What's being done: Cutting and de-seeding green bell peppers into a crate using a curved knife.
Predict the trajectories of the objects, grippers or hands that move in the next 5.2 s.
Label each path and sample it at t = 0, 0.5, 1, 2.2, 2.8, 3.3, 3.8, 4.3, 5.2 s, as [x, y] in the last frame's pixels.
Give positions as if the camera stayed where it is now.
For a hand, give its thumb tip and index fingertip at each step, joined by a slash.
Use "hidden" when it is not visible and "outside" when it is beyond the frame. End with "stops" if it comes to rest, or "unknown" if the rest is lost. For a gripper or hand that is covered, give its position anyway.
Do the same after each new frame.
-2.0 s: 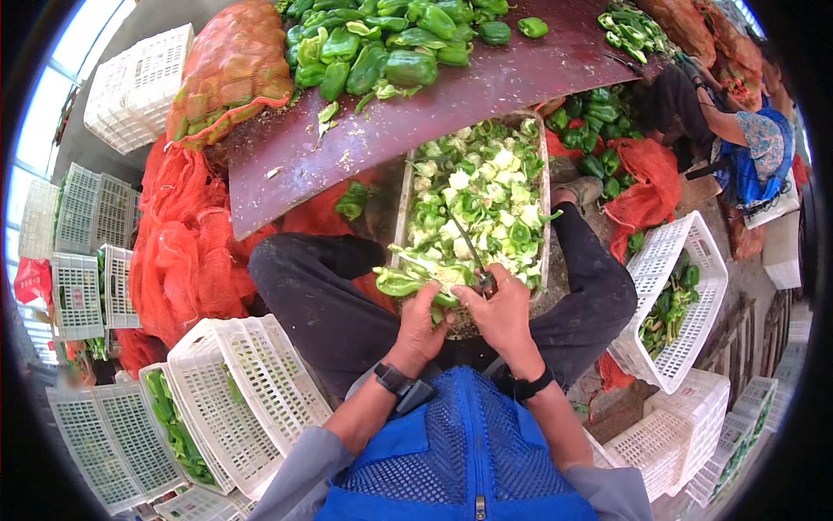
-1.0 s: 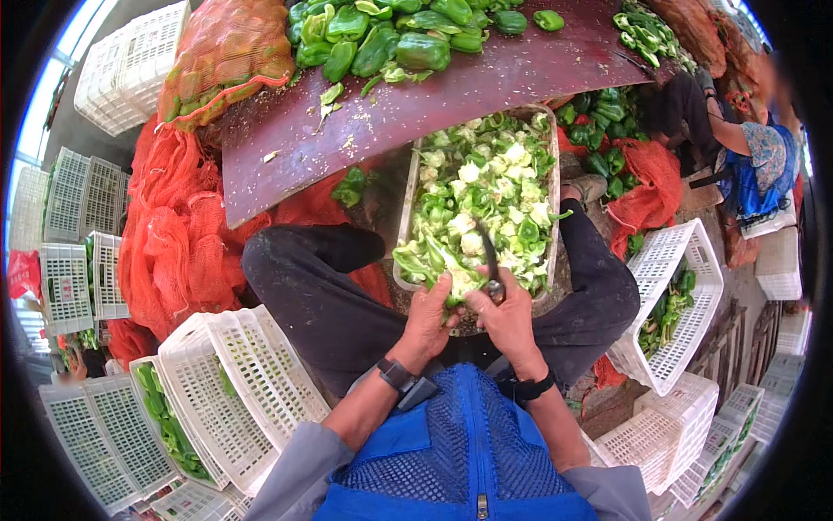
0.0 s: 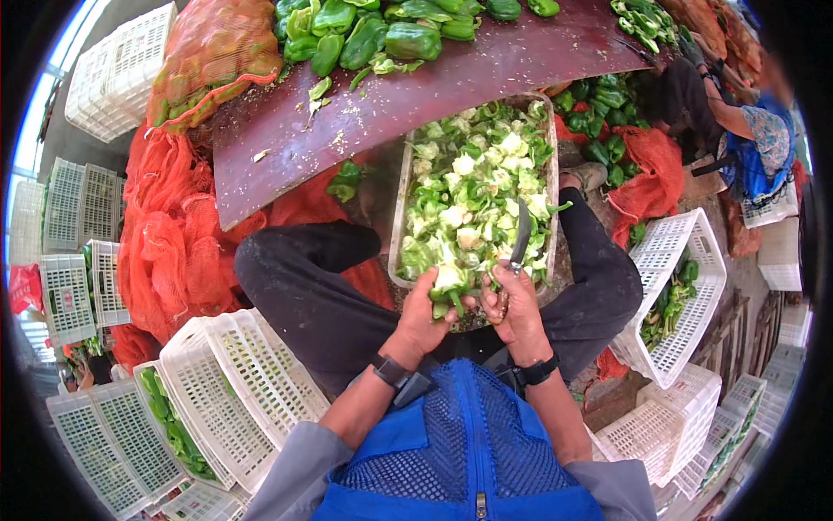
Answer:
curved knife: [522, 237] [474, 292] [473, 294] [528, 238] [473, 249] [493, 244] [502, 235] [554, 233] [565, 214]
split green bell pepper: [450, 284] [445, 279] [437, 259] [440, 274] [435, 262] [449, 257] [454, 263] [469, 238] [528, 200]
left hand: [434, 267]/[460, 272] [433, 268]/[462, 270] [447, 273]/[459, 277] [440, 286]/[458, 276] [451, 290]/[458, 291] [449, 279]/[461, 279] [462, 290]/[471, 279] [495, 272]/[498, 262] [449, 272]/[455, 256]
right hand: [497, 268]/[496, 266] [450, 306]/[466, 280] [461, 301]/[471, 277] [505, 259]/[503, 262] [461, 288]/[466, 283] [472, 274]/[474, 275] [486, 271]/[490, 264] [517, 258]/[524, 255] [546, 217]/[549, 209]

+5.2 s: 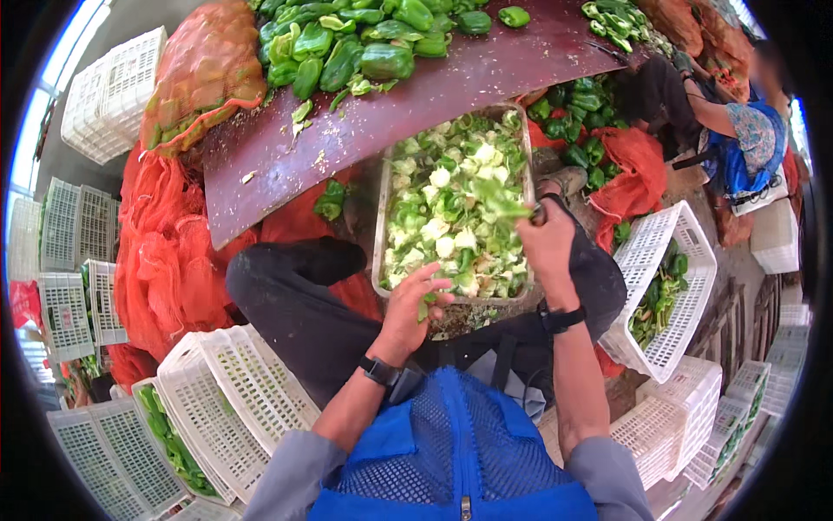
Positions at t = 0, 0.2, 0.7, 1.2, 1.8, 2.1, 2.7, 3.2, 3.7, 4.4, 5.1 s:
curved knife: [539, 215] [562, 178] [497, 238] [483, 273] [463, 263] [475, 262] [479, 232] [486, 210] [475, 233] [490, 248] [499, 203]
split green bell pepper: [501, 204] [505, 211] [446, 278] [435, 281] [433, 278] [423, 279] [261, 297] hidden hidden hidden hidden
left hand: [428, 280]/[434, 265] [449, 290]/[458, 272] [428, 272]/[447, 269] [443, 280]/[439, 268] [445, 281]/[435, 266] [429, 275]/[423, 267] [262, 299]/[248, 287] [180, 390]/[159, 382] [371, 300]/[377, 282] [440, 293]/[443, 273] [390, 291]/[377, 264]
right hand: [520, 220]/[522, 212] [530, 214]/[532, 213] [480, 278]/[484, 276] [470, 280]/[477, 267] [467, 286]/[473, 289] [466, 286]/[471, 288] [467, 254]/[488, 237] [471, 245]/[471, 244] [457, 279]/[455, 276] [460, 283]/[458, 277] [491, 232]/[495, 226]

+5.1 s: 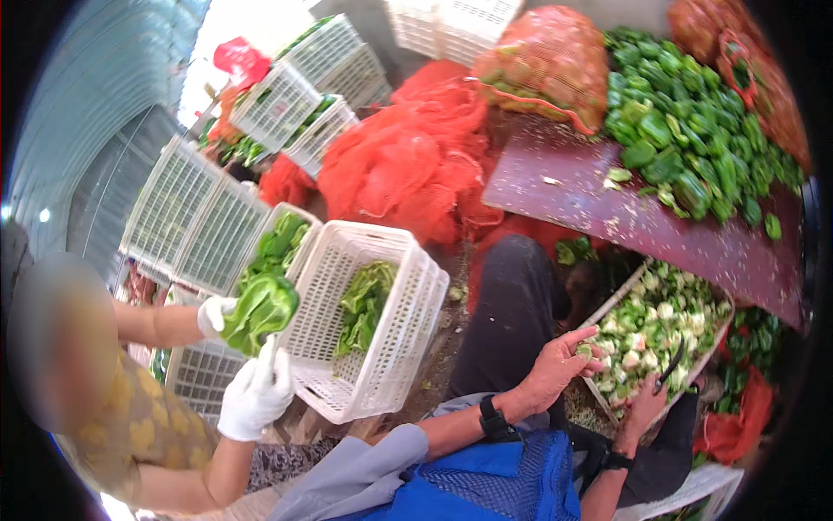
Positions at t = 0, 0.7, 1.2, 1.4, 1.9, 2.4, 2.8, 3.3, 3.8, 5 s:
curved knife: [672, 365] [670, 376] [672, 371] [673, 374] [671, 377] [678, 379] [667, 390] [684, 362] [701, 190] [681, 390]
large green bell pepper: [694, 195] [694, 195] [694, 195] [694, 195] [694, 195] [694, 195] [694, 195] [694, 195] [689, 189] [660, 374]
left hand: [592, 356]/[595, 331] [364, 300]/[363, 293] [359, 313]/[368, 304] [372, 311]/[380, 301] [411, 315]/[414, 298] [424, 314]/[429, 298] [467, 305]/[464, 272] [593, 311]/[606, 298] [592, 346]/[605, 340] [627, 393]/[644, 340]
right hand: [650, 379]/[654, 377] [653, 380]/[661, 381] [652, 384]/[662, 382] [652, 383]/[657, 382] [650, 385]/[650, 386] [652, 389]/[651, 389] [643, 396]/[644, 395] [662, 368]/[667, 368] [685, 215]/[707, 199] [638, 406]/[667, 381]

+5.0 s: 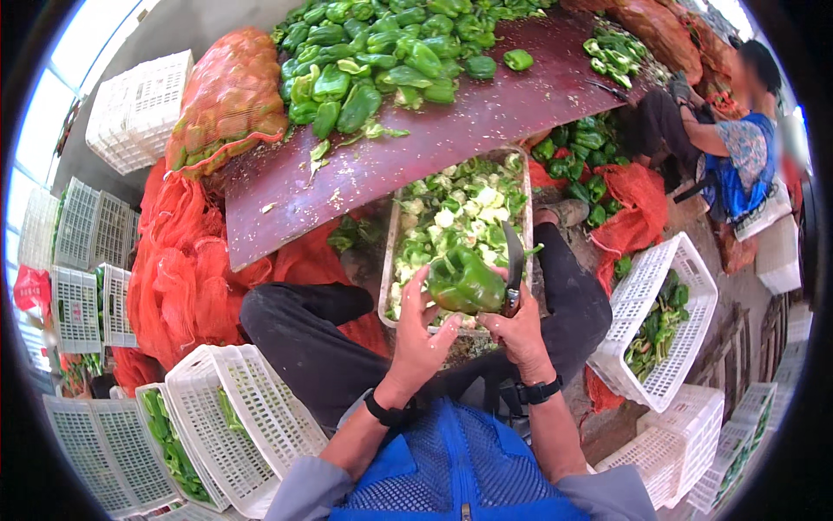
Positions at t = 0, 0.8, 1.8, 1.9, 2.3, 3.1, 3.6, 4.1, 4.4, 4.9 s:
curved knife: [514, 267] [530, 279] [519, 271] [497, 268] [489, 280] [475, 300] [464, 300] [454, 300] [471, 300] [488, 273]
large green bell pepper: [466, 283] [483, 304] [481, 290] [474, 286] [457, 280] [460, 280] [456, 279] [439, 276] [445, 278] [481, 256]
left hand: [456, 319]/[427, 269] [469, 335]/[433, 265] [468, 321]/[460, 275] [465, 316]/[459, 270] [452, 309]/[436, 265] [452, 306]/[439, 267] [456, 303]/[432, 264] [436, 273]/[408, 251] [402, 272]/[398, 254] [399, 278]/[398, 249]
right hand: [481, 318]/[493, 272] [503, 331]/[502, 291] [475, 317]/[498, 275] [463, 307]/[489, 272] [477, 308]/[485, 299] [466, 316]/[475, 303] [462, 310]/[469, 307] [462, 325]/[469, 319] [465, 321]/[468, 326] [472, 302]/[473, 303]

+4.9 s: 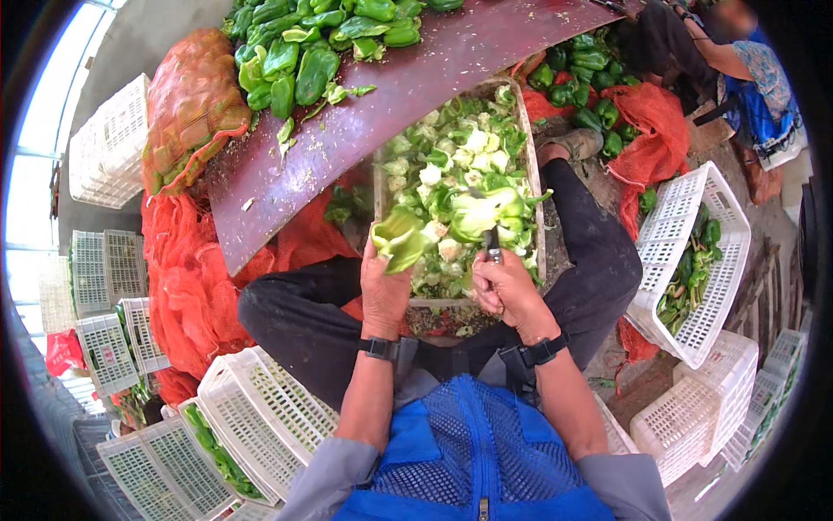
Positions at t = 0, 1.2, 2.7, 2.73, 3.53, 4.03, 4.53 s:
curved knife: [491, 232] [477, 228] [489, 150] [487, 151] [413, 217] [414, 225] [459, 215]
large green bell pepper: [479, 214] [495, 216] [477, 204] [473, 205] [435, 291] [428, 291] [434, 254]
cut green pepper piece: [401, 241] [458, 274] outside stops
left hand: [387, 255]/[384, 220] [457, 300]/[445, 256] [463, 264]/[449, 231] [429, 274]/[413, 245] [407, 290]/[427, 272] [399, 277]/[425, 263] [435, 271]/[407, 250]
right hand: [476, 268]/[478, 268] [462, 270]/[461, 269] [507, 195]/[497, 176] [497, 194]/[484, 174] [440, 259]/[435, 251] [427, 267]/[426, 255] [456, 244]/[461, 247]

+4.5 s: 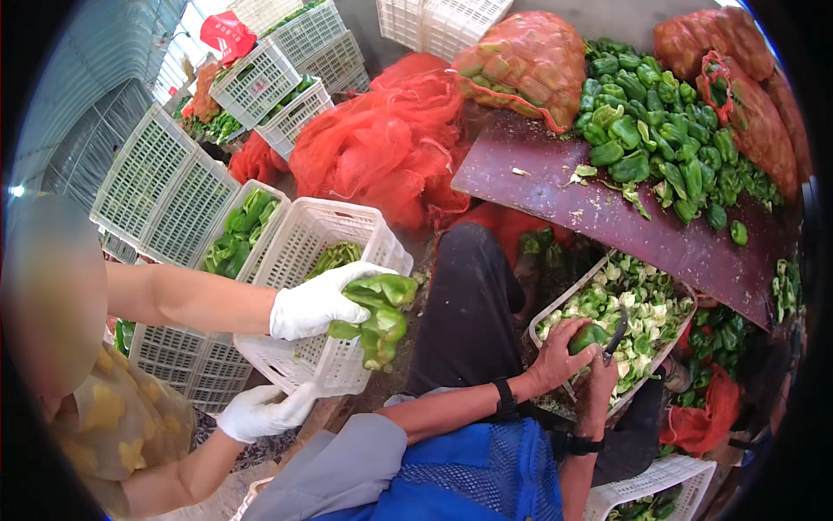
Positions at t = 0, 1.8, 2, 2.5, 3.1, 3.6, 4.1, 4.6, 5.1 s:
curved knife: [617, 335] [523, 276] [562, 285] [641, 341] [649, 359] [653, 369] [597, 363] [603, 386] [620, 366]
cut green pepper piece: [376, 317] [449, 316] [494, 309] [599, 329] [644, 344] [645, 374] [614, 369] [621, 362] [625, 356]
left hand: [590, 347]/[587, 320] [391, 285]/[431, 266] [444, 278]/[482, 267] [553, 293]/[583, 307] [598, 357]/[612, 317] [586, 388]/[618, 358] [574, 359]/[588, 348] [581, 351]/[593, 344] [581, 346]/[593, 334]
right hand: [599, 347]/[594, 351] [475, 311]/[488, 303] [517, 310]/[524, 308] [609, 347]/[609, 357] [625, 360]/[626, 363] [619, 371]/[619, 378] [589, 395]/[600, 397] [595, 402]/[602, 405] [588, 377]/[590, 375]

